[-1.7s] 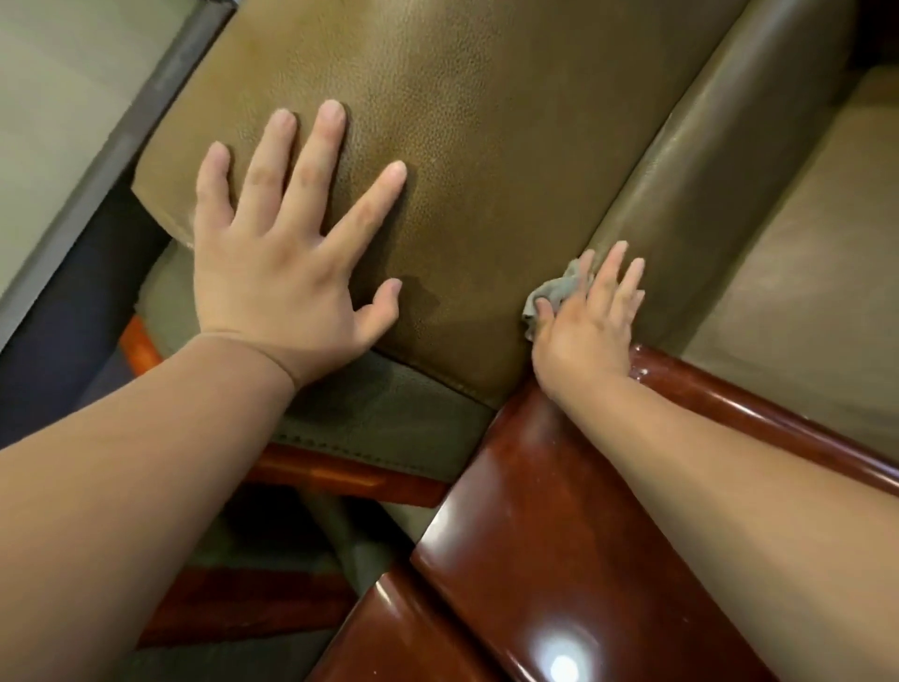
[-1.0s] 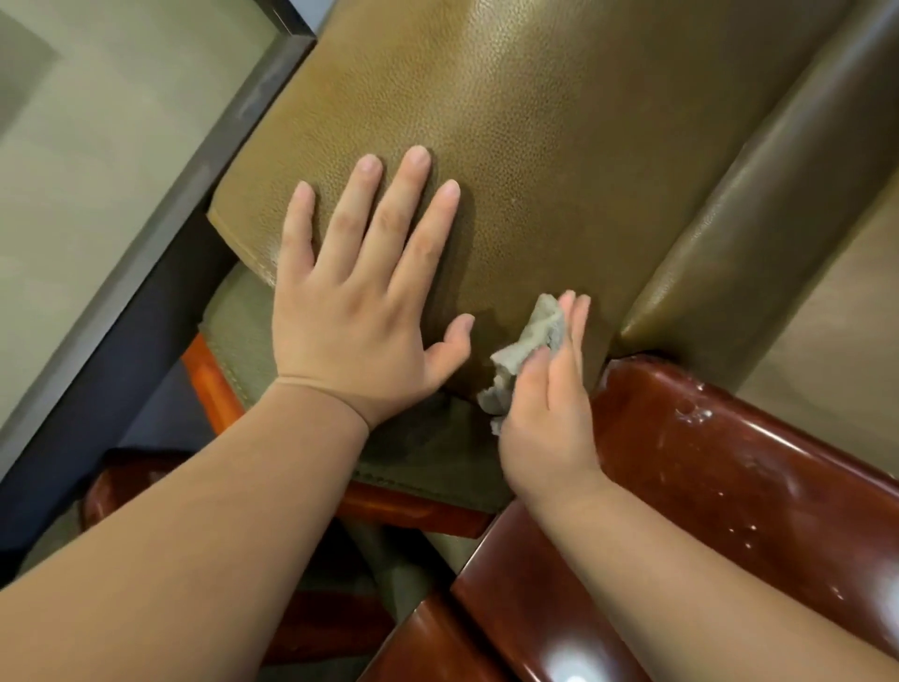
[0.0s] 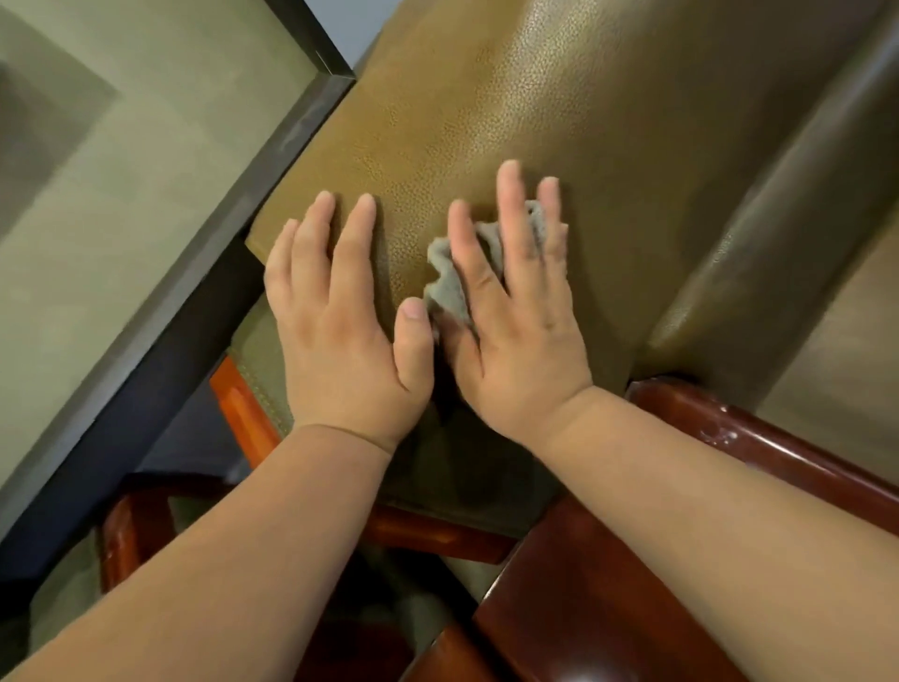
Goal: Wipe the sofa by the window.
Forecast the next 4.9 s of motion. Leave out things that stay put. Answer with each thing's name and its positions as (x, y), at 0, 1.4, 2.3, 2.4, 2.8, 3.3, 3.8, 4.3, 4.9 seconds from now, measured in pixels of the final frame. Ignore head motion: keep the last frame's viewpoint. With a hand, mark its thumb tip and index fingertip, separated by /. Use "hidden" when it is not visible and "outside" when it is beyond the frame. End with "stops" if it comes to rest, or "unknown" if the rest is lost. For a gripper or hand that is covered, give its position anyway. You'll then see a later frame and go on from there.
gray cleaning cloth: (485, 264) (637, 414) (668, 443) (669, 458) (712, 485) (751, 584) outside outside outside
left hand: (406, 280)/(357, 207) (646, 545)/(579, 510) (633, 541)/(578, 506) (633, 542)/(580, 504) (643, 560)/(605, 517) outside outside outside/(855, 625) outside/(838, 613)
right hand: (444, 295)/(465, 203) (643, 437)/(638, 392) (685, 482)/(638, 427) (684, 501)/(635, 455) (726, 529)/(691, 459) (762, 646)/(711, 540) outside outside outside

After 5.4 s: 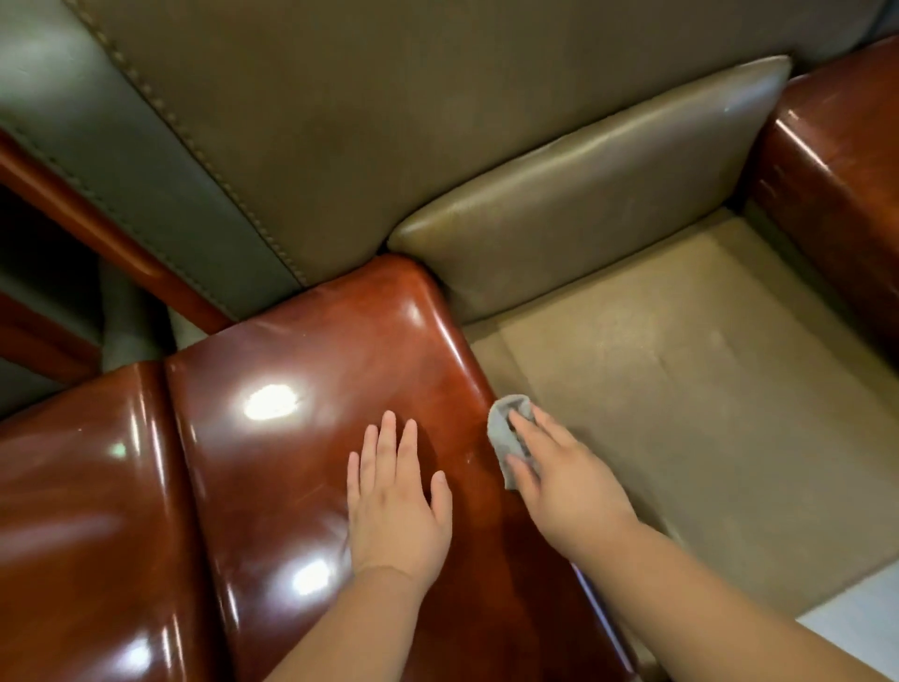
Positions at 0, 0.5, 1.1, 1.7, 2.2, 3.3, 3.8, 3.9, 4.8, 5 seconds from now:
gray cleaning cloth: (510, 433) (536, 185) (582, 153) (721, 104) (767, 76) (858, 67) (822, 86) (826, 84) outside (883, 74)
left hand: (436, 472)/(407, 420) (472, 239)/(493, 174) (480, 247)/(496, 173) (537, 236)/(562, 171) (685, 173)/(713, 103) (673, 175)/(715, 103) (664, 177)/(710, 109) (668, 175)/(712, 109) (812, 127)/(840, 71) (816, 123)/(837, 71)
right hand: (507, 451)/(507, 403) (529, 210)/(540, 166) (577, 166)/(576, 145) (695, 122)/(730, 83) (747, 96)/(767, 64) (853, 64)/(855, 75) (810, 91)/(812, 67) (805, 92)/(807, 71) outside (889, 88)/(877, 60)

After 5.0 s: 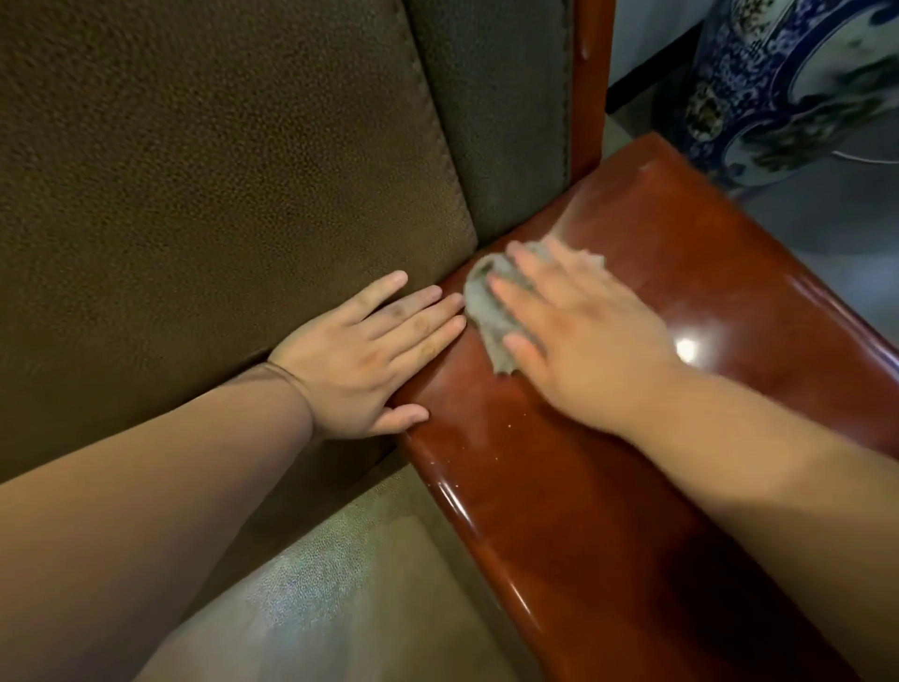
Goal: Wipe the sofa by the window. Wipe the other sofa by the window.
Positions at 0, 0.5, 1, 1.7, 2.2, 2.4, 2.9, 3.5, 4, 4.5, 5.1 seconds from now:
gray cleaning cloth: (514, 300) (506, 425) (623, 558) outside hidden hidden hidden hidden hidden hidden hidden
left hand: (425, 395)/(448, 300) (424, 389)/(458, 311) (425, 394)/(443, 308) outside unknown
right hand: (517, 330)/(511, 268) (513, 461)/(505, 393) (603, 601)/(609, 522) outside unknown

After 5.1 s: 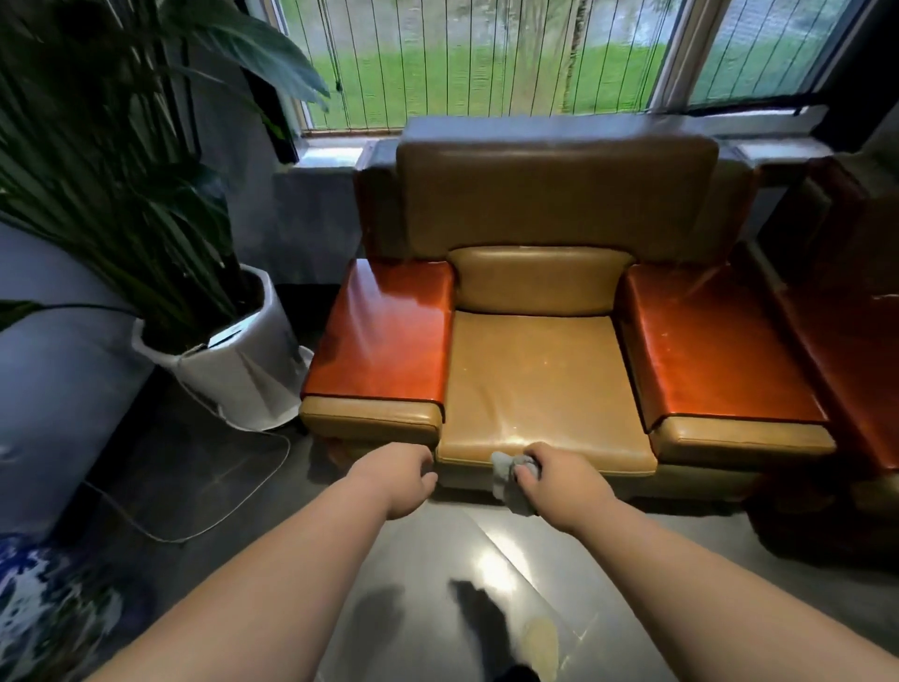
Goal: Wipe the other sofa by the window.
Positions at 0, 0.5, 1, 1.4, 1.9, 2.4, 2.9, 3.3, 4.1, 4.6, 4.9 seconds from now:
gray cleaning cloth: (514, 481) (509, 417) (485, 418) (492, 417) (468, 426) (471, 422) (492, 382) (486, 377) (478, 359) (507, 349) (476, 358)
left hand: (435, 472)/(433, 463) (429, 400)/(428, 402) (432, 386)/(435, 375) (446, 389)/(446, 366) (443, 390)/(444, 367) (442, 390)/(444, 367) (441, 392)/(444, 368) (445, 388)/(445, 364) (438, 340)/(433, 320) stops
right hand: (516, 463)/(520, 461) (514, 400)/(517, 409) (493, 413)/(495, 417) (477, 429)/(494, 414) (464, 442)/(461, 430) (473, 438)/(466, 420) (477, 396)/(482, 379) (478, 389)/(480, 373) (474, 369)/(473, 355) (495, 353)/(505, 342) (474, 367)/(471, 353)

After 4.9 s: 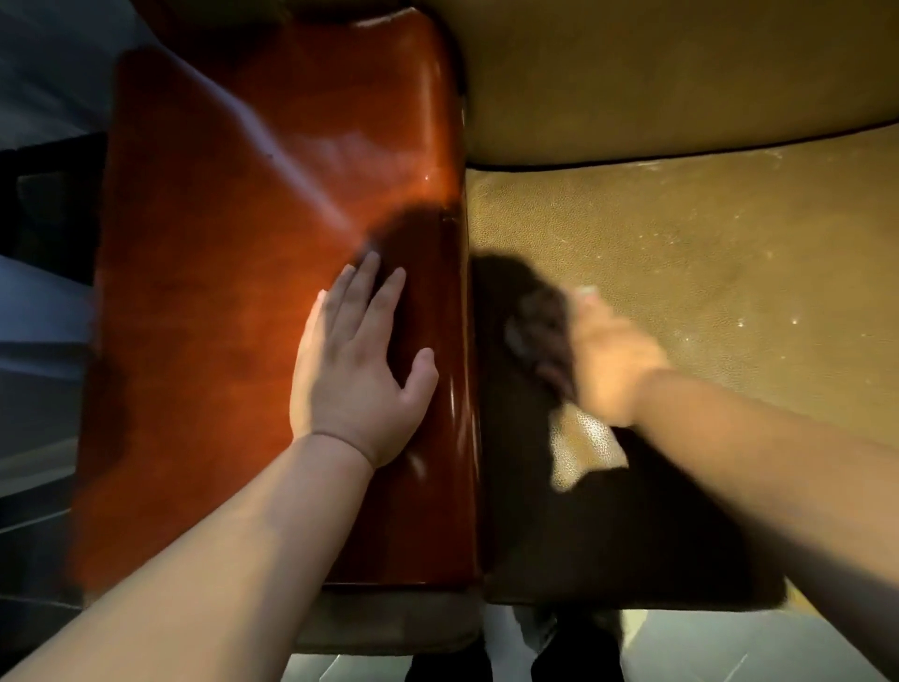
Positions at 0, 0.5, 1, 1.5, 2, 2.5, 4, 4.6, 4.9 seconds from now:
gray cleaning cloth: (545, 329) (598, 259) (636, 221) (539, 222) (496, 219) (547, 206) (706, 223) (648, 192) (616, 190)
left hand: (425, 339)/(394, 263) (429, 350)/(395, 276) (433, 159)/(400, 104) (431, 159)/(398, 105) (429, 161)/(399, 105) (427, 163)/(396, 110) (574, 211)/(546, 167) (560, 222)/(527, 187) (562, 225)/(527, 190)
right hand: (542, 361)/(528, 312) (575, 291)/(587, 245) (595, 236)/(624, 202) (522, 261)/(529, 202) (470, 256)/(458, 214) (542, 221)/(537, 182) (656, 236)/(671, 205) (640, 218)/(628, 191) (595, 209)/(594, 184)

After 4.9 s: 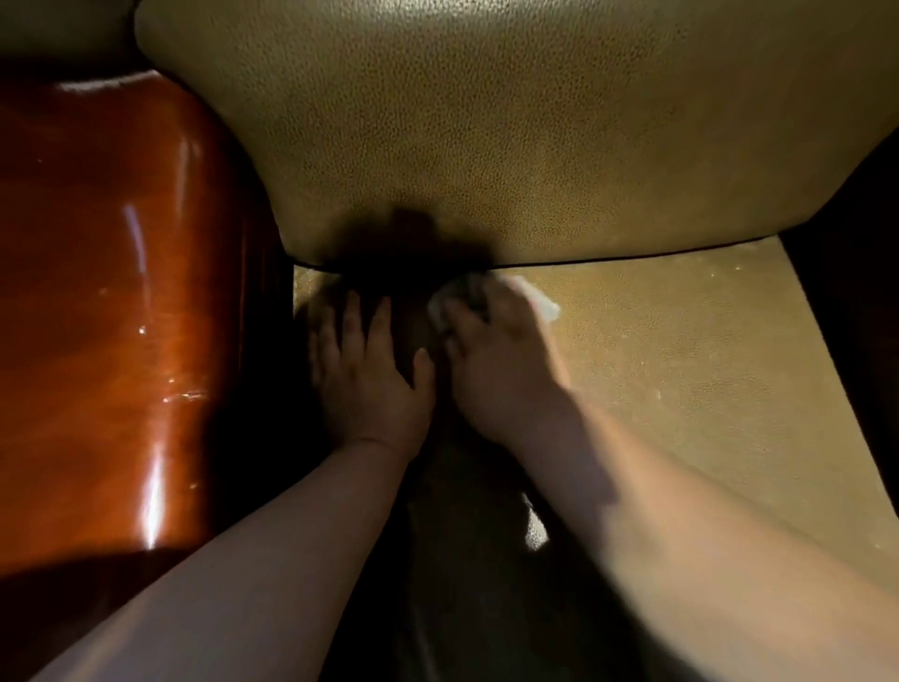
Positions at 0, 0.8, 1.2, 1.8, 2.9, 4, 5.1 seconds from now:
gray cleaning cloth: (483, 305) (633, 331) (751, 276) (752, 258) (670, 346) (670, 360) (551, 664)
left hand: (417, 349)/(378, 299) (452, 352)/(432, 308) (557, 320)/(522, 275) (556, 319)/(522, 274) (558, 323)/(521, 276) (462, 471)/(440, 401) (490, 551)/(468, 450)
right hand: (457, 331)/(459, 295) (579, 353)/(574, 322) (706, 286)/(727, 261) (734, 270)/(749, 252) (641, 376)/(660, 321) (643, 379)/(664, 333) outside/(548, 624)

